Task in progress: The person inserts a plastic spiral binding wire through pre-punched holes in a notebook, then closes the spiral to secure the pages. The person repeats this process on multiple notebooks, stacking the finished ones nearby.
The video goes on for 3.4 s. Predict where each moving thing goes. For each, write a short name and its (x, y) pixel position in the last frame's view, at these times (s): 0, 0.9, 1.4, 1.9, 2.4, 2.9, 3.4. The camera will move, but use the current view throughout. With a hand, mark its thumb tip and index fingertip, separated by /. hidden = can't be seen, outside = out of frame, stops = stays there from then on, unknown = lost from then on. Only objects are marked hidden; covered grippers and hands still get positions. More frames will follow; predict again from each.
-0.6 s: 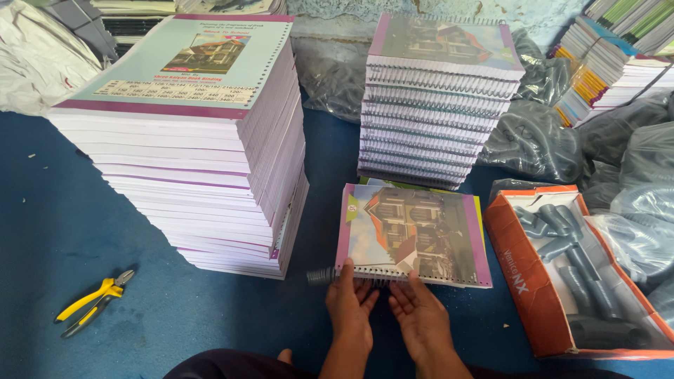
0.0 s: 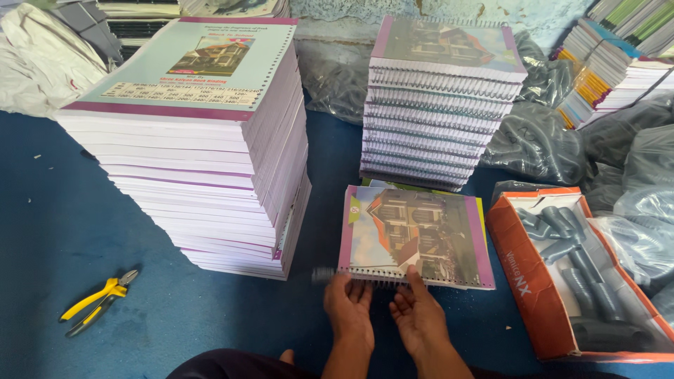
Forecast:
dark plastic spiral binding coil: (366, 276) (368, 276) (371, 278) (374, 278) (377, 277) stops
left hand: (343, 271)/(346, 267) (349, 268)/(349, 272) (357, 267)/(349, 273) (346, 270)/(344, 269) (343, 273)/(344, 271) (348, 274)/(344, 268) (348, 270)/(346, 268)
right hand: (412, 270)/(404, 280) (408, 277)/(402, 281) (431, 284)/(425, 284) (436, 276)/(423, 288) (418, 275)/(414, 280) (411, 275)/(408, 279) (417, 274)/(410, 287)

